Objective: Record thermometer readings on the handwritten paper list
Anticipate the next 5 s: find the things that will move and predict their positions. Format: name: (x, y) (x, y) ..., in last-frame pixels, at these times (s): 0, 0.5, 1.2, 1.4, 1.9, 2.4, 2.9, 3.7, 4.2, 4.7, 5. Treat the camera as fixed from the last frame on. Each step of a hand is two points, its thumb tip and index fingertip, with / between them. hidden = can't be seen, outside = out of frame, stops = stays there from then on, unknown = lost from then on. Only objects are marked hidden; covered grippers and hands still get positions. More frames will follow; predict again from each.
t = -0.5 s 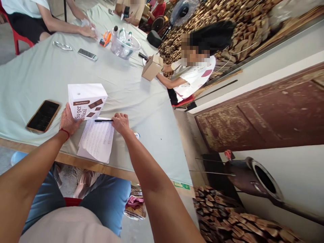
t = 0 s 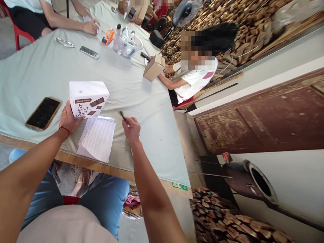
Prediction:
black pen: (124, 117) (124, 151) (122, 151) (122, 151) (122, 151) (123, 151) (123, 151) (124, 152) (127, 157) (107, 130) (107, 131)
right hand: (122, 123)/(120, 123) (114, 145)/(114, 145) (113, 146)/(112, 147) (113, 146)/(112, 147) (113, 146)/(112, 148) (113, 146)/(112, 148) (114, 146)/(113, 148) (115, 146)/(114, 148) (122, 146)/(121, 145) (116, 132)/(117, 126) (129, 140)/(138, 136)

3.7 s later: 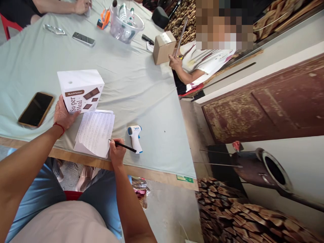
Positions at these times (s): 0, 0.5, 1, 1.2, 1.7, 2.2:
white and blue infrared thermometer: (135, 137) (135, 137) (135, 137) (134, 133) (99, 117) (87, 108)
black pen: (123, 146) (127, 151) (105, 124) stops
left hand: (79, 112)/(66, 96) (80, 113)/(66, 96) (77, 110)/(64, 95) (74, 107)/(63, 97) stops
right hand: (113, 141)/(112, 143) (120, 140)/(119, 139) (114, 126)/(115, 119) (129, 133)/(138, 129) (97, 124)/(97, 130) (84, 113)/(85, 123)

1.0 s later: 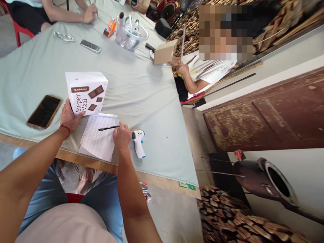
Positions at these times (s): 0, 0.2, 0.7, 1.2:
white and blue infrared thermometer: (139, 142) (139, 138) (108, 121) (96, 112)
right hand: (119, 130)/(120, 123) (133, 137)/(142, 134) (104, 127)/(103, 133) (91, 116)/(92, 125)

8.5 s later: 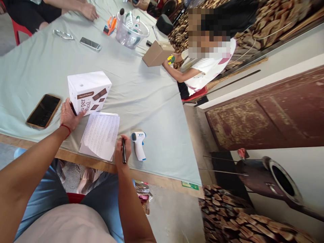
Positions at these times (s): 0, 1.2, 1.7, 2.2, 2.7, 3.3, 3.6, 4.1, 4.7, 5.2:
white Super Meal box: (89, 93) (87, 97) (89, 97) (89, 97) (85, 96) (82, 93) (83, 93) (84, 94) stops
white and blue infrared thermometer: (139, 144) (95, 120) (93, 114) (92, 113) (123, 126) (145, 135) (142, 132) (137, 133) stops
black pen: (124, 151) (108, 120) (108, 120) (108, 120) (108, 120) (108, 120) (108, 120) (108, 119) (120, 122) (129, 154)
left hand: (85, 112)/(71, 99) (76, 107)/(75, 106) (77, 108)/(75, 105) (77, 108)/(74, 105) (75, 107)/(69, 100) (75, 105)/(72, 100) (75, 104)/(73, 100) (76, 106)/(72, 101) stops
right hand: (121, 139)/(119, 136) (93, 128)/(93, 134) (91, 119)/(90, 127) (90, 120)/(90, 126) (116, 131)/(115, 135) (134, 138)/(131, 141) (131, 138)/(137, 133) (119, 126)/(118, 121) (121, 131)/(121, 130) (116, 144)/(114, 144)

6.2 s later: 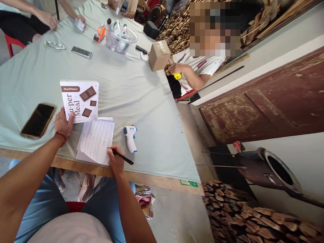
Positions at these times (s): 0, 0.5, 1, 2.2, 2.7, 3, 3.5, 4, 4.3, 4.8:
white and blue infrared thermometer: (130, 137) (130, 137) (130, 137) (130, 137) (130, 137) (130, 137) (130, 137) (129, 134) (122, 123) (86, 123)
black pen: (121, 156) (121, 156) (120, 156) (120, 156) (122, 156) (121, 157) (115, 140) (103, 131) stops
right hand: (111, 149)/(109, 151) (111, 149)/(110, 152) (112, 149)/(110, 151) (112, 149)/(111, 152) (113, 148)/(111, 152) (112, 149)/(111, 152) (117, 139)/(115, 136) (128, 144)/(132, 140) (115, 136)/(113, 134) (81, 132)/(82, 127)

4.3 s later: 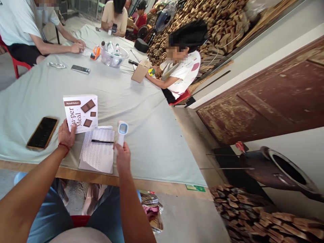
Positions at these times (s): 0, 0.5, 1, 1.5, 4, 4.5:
white Super Meal box: (82, 113) (80, 114) (77, 107) (77, 107) (78, 107) (84, 104)
white and blue infrared thermometer: (122, 132) (88, 134) (90, 128) (90, 127) (141, 146) (141, 146)
left hand: (74, 125)/(69, 119) (72, 124)/(71, 121) (70, 119)/(70, 118) (70, 119)/(71, 118) (73, 119)/(71, 116) (78, 119)/(75, 115)
right hand: (117, 144)/(114, 142) (84, 142)/(85, 137) (83, 135)/(83, 132) (83, 135)/(84, 133) unknown

